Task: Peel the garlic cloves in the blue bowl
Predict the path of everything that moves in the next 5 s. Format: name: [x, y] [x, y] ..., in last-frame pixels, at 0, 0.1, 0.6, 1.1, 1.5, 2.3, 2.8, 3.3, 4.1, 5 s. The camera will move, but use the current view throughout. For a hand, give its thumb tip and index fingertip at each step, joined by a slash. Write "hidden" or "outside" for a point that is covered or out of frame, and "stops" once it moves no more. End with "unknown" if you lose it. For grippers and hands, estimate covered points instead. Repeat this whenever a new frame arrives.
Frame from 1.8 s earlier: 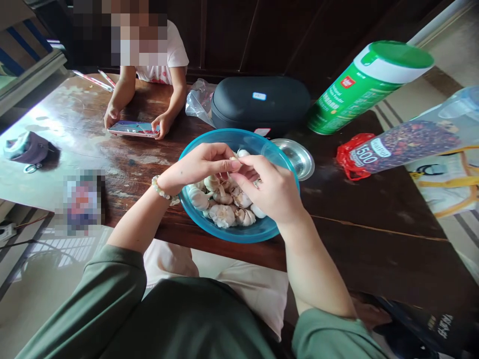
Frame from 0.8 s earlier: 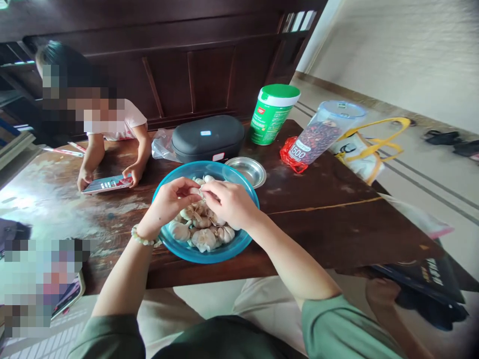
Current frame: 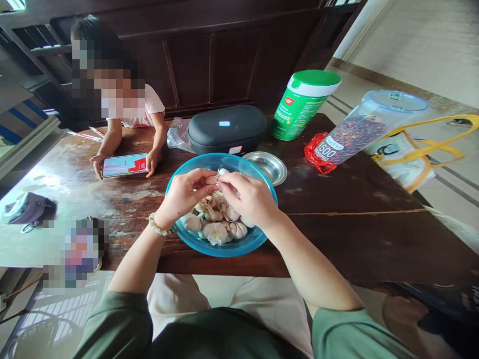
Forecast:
left hand: [219, 189]/[218, 176] [220, 190]/[217, 178] [219, 192]/[214, 187] [220, 192]/[215, 186] [219, 194]/[214, 194] [219, 193]/[212, 192] [219, 193]/[212, 190] [221, 192]/[211, 190] [221, 194]/[212, 192] [210, 189]/[214, 195]
right hand: [223, 184]/[218, 185] [223, 186]/[218, 186] [221, 186]/[216, 189] [222, 186]/[215, 189] [224, 187]/[220, 194] [223, 187]/[219, 191] [224, 187]/[220, 191] [225, 186]/[222, 189] [229, 189]/[227, 193] [225, 183]/[226, 186]

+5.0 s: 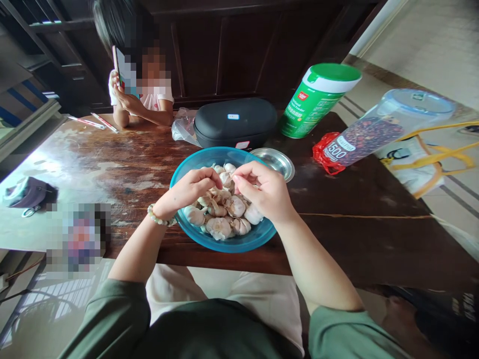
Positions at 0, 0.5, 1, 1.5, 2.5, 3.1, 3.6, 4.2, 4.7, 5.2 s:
left hand: [218, 184]/[220, 190] [224, 190]/[221, 189] [224, 183]/[221, 185] [222, 185]/[220, 185] [219, 187]/[216, 190] [212, 188]/[221, 179] [219, 195]/[232, 179] [223, 186]/[225, 175] [223, 189]/[231, 175] [222, 189]/[233, 166]
right hand: [234, 178]/[235, 181] [228, 184]/[226, 187] [228, 184]/[224, 184] [230, 185]/[228, 190] [231, 184]/[230, 190] [232, 183]/[223, 184] [225, 187]/[220, 190] [227, 185]/[219, 184] [228, 185]/[225, 192] [229, 188]/[217, 185]

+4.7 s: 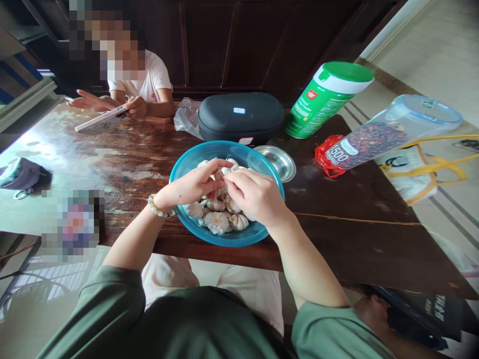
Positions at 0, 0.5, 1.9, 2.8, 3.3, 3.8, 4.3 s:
garlic clove: [224, 173] [220, 175] [223, 184] [227, 175] [228, 169] stops
left hand: [225, 183]/[234, 169] [224, 183]/[237, 160] unknown
right hand: [230, 179]/[226, 186] [230, 182]/[219, 179] [227, 185]/[225, 186] [226, 179]/[227, 175] [235, 170]/[231, 171] [236, 172]/[229, 174] [237, 174]/[232, 179]

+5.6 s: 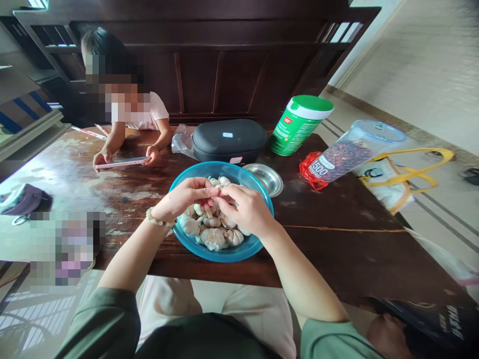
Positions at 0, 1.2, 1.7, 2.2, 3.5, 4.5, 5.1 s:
garlic clove: [217, 192] [216, 195] [216, 194] [217, 193] [215, 194] [217, 199] [217, 202]
right hand: [219, 197]/[220, 201] [220, 197]/[221, 202] [223, 196]/[221, 201] [224, 196]/[221, 198] [225, 195]/[222, 198] [225, 197]/[222, 204] [230, 190]/[227, 195]

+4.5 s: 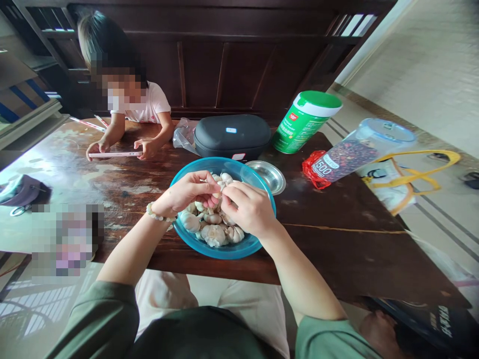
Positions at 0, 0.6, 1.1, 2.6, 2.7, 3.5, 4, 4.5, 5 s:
garlic clove: [219, 195] [219, 199] [218, 189] [222, 189] [222, 189] [221, 190] [222, 188] stops
left hand: [222, 188]/[216, 191] [222, 190]/[224, 197] [220, 181]/[220, 188] [223, 187]/[223, 184] [223, 188]/[223, 183] [225, 196]/[222, 186] [221, 194]/[220, 184] [221, 190]/[222, 181] [222, 190]/[225, 180]
right hand: [227, 193]/[224, 201] [233, 187]/[229, 192] [227, 192]/[223, 193] [229, 190]/[224, 192] [228, 190]/[224, 193] [230, 190]/[229, 195] [230, 191]/[231, 196] [228, 193]/[229, 199] [230, 188]/[230, 193]

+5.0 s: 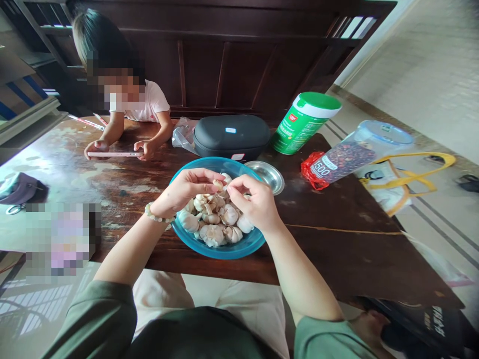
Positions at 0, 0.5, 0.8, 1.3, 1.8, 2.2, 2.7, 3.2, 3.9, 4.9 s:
left hand: [221, 190]/[224, 180] [224, 192]/[224, 175] [225, 194]/[223, 178] [225, 195]/[224, 181] [225, 195]/[224, 182] [225, 195]/[222, 183] [225, 197]/[220, 187] [226, 199]/[221, 189] [225, 196]/[223, 189] [227, 194]/[224, 189]
right hand: [229, 188]/[229, 193] [229, 188]/[219, 182] [228, 188]/[221, 189] [229, 189]/[225, 190] [228, 189]/[225, 194] [229, 188]/[226, 193] [225, 190]/[221, 192] [225, 189]/[221, 192] [226, 189]/[222, 193] [234, 187]/[233, 191]

